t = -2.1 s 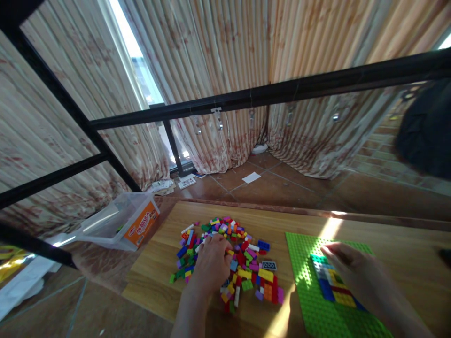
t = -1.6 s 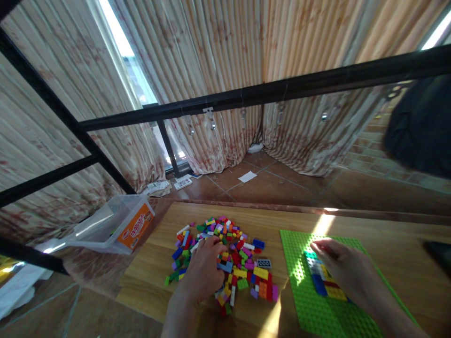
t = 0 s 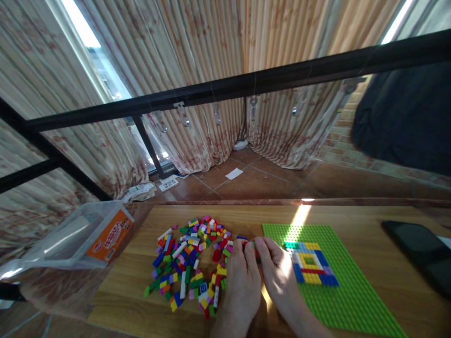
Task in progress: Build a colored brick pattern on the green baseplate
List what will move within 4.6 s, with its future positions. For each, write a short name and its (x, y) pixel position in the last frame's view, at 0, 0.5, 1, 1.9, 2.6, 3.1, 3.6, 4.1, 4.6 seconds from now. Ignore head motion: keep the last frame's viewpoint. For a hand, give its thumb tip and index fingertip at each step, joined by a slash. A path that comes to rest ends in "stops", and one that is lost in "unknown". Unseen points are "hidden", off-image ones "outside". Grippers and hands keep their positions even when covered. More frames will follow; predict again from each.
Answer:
small light blue brick: (238, 240) (233, 238) (228, 237) (231, 241) (222, 241) (234, 239) (230, 240) (236, 241) (234, 240)
left hand: (250, 248)/(254, 250) (240, 253)/(239, 249) (228, 240)/(232, 243) (225, 240)/(231, 238) (217, 249)/(223, 243) (239, 245)/(237, 244) (241, 246)/(240, 246) (242, 249)/(242, 245) (245, 247)/(243, 245)
right hand: (258, 240)/(256, 257) (256, 240)/(252, 256) (245, 244)/(240, 253) (245, 244)/(241, 244) (245, 249)/(243, 246) (243, 246)/(242, 245) (248, 248)/(245, 246) (245, 247)/(242, 248) (253, 245)/(251, 247)

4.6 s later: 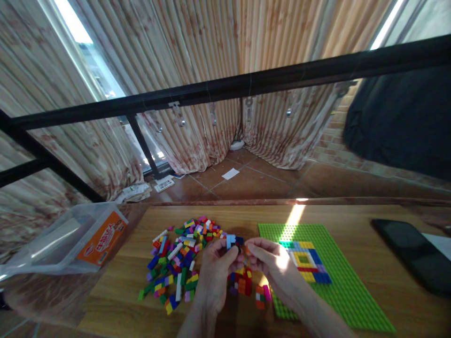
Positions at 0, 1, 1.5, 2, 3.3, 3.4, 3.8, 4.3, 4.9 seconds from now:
small light blue brick: (230, 240) (244, 241) (245, 240) (255, 233) stops
small black brick: hidden hidden hidden hidden (251, 245) (251, 246) (228, 245) (200, 251) (195, 251)
left hand: (242, 247)/(239, 245) (243, 243)/(246, 251) (240, 240)/(244, 255) (212, 246)/(211, 255) (241, 234)/(257, 227) (241, 233)/(258, 228) (219, 232)/(230, 227) (198, 234)/(203, 229) (198, 234)/(200, 229)
right hand: (249, 245)/(247, 248) (242, 247)/(243, 248) (244, 246)/(242, 252) (250, 247)/(245, 249) (258, 250)/(254, 250) (260, 248)/(255, 247) (271, 243)/(264, 239) (276, 272)/(270, 270) (269, 263)/(268, 268)

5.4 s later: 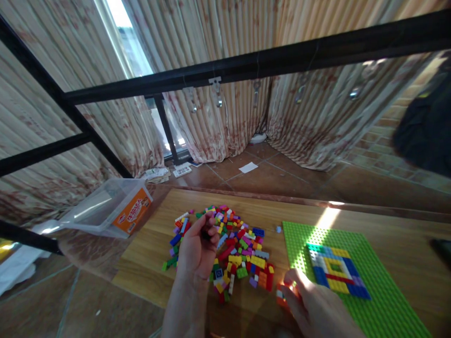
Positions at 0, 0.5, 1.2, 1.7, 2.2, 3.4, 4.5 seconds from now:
small black brick: (205, 235) (207, 236) (209, 234) (214, 234) hidden (193, 234) hidden
magenta brick: (288, 284) (285, 277) (282, 268) stops
left hand: (208, 218)/(211, 214) (209, 219)/(213, 214) (212, 219)/(214, 213) (214, 219)/(217, 214) (202, 221)/(199, 213) (188, 222)/(192, 215) (253, 230)/(255, 238)
right hand: (286, 289)/(286, 293) (266, 267)/(262, 269) (249, 277)/(247, 283) (255, 278)/(247, 279) (257, 276)/(248, 281) (220, 267)/(212, 264) (251, 240)/(251, 235)

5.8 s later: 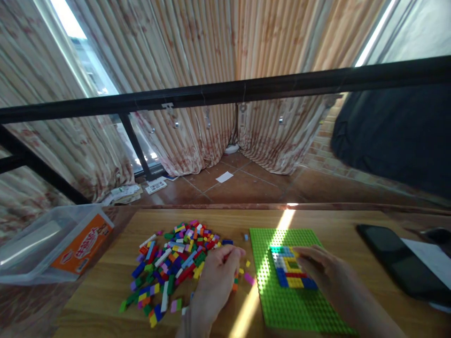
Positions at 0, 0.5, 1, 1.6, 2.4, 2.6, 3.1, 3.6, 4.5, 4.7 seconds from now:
small yellow brick: (295, 253) (295, 259) (298, 260) (301, 261) hidden hidden hidden (295, 264) stops
left hand: (241, 251)/(246, 258) (289, 268)/(298, 269) unknown
right hand: (296, 258)/(289, 255) (300, 263)/(289, 264) (305, 261)/(294, 256) (301, 257)/(298, 258) (300, 259)/(294, 264) (299, 258)/(295, 264) (299, 257)/(297, 265) (298, 258)/(303, 266) (290, 265)/(280, 263) (289, 260)/(279, 261)

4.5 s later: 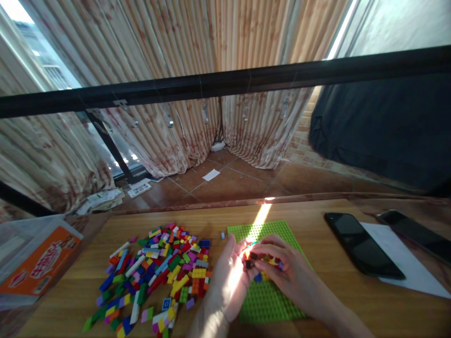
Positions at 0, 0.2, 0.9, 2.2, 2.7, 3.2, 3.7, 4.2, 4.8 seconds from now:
small black brick: (249, 264) (250, 263) (265, 256) stops
small black brick: hidden hidden hidden hidden hidden hidden hidden (243, 263) (264, 247)
left hand: (237, 235)/(254, 239) (242, 241)/(254, 241) (199, 250)/(211, 250) (256, 260)/(261, 253) (256, 262)/(262, 254) (257, 264)/(264, 256) (256, 257)/(260, 250) (231, 235)/(248, 236) (252, 242)/(255, 248)
right hand: (258, 260)/(250, 259) (258, 256)/(249, 257) (272, 256)/(263, 257) (275, 252)/(269, 253) (270, 252)/(269, 254) (269, 252)/(268, 253) (270, 246)/(267, 250) (255, 262)/(251, 265) (265, 253)/(260, 252)

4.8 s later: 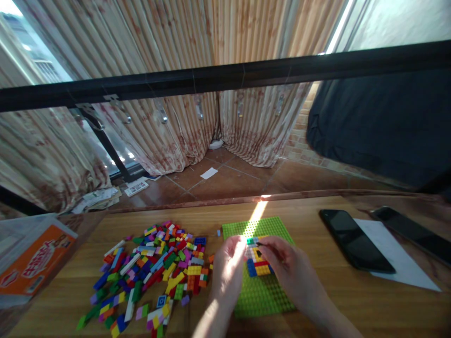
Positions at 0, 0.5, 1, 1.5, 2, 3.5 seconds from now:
small black brick: (259, 244) (257, 250) (268, 250) (263, 253) stops
left hand: (247, 239)/(251, 245) (255, 251)/(257, 261) (247, 252)/(253, 251) (248, 254)/(255, 257) (251, 254)/(257, 253) (243, 260)/(252, 246)
right hand: (260, 250)/(255, 249) (262, 253)/(253, 249) (272, 250)/(267, 250) (266, 255)/(261, 255) (270, 249)/(268, 247) (281, 236)/(275, 238)

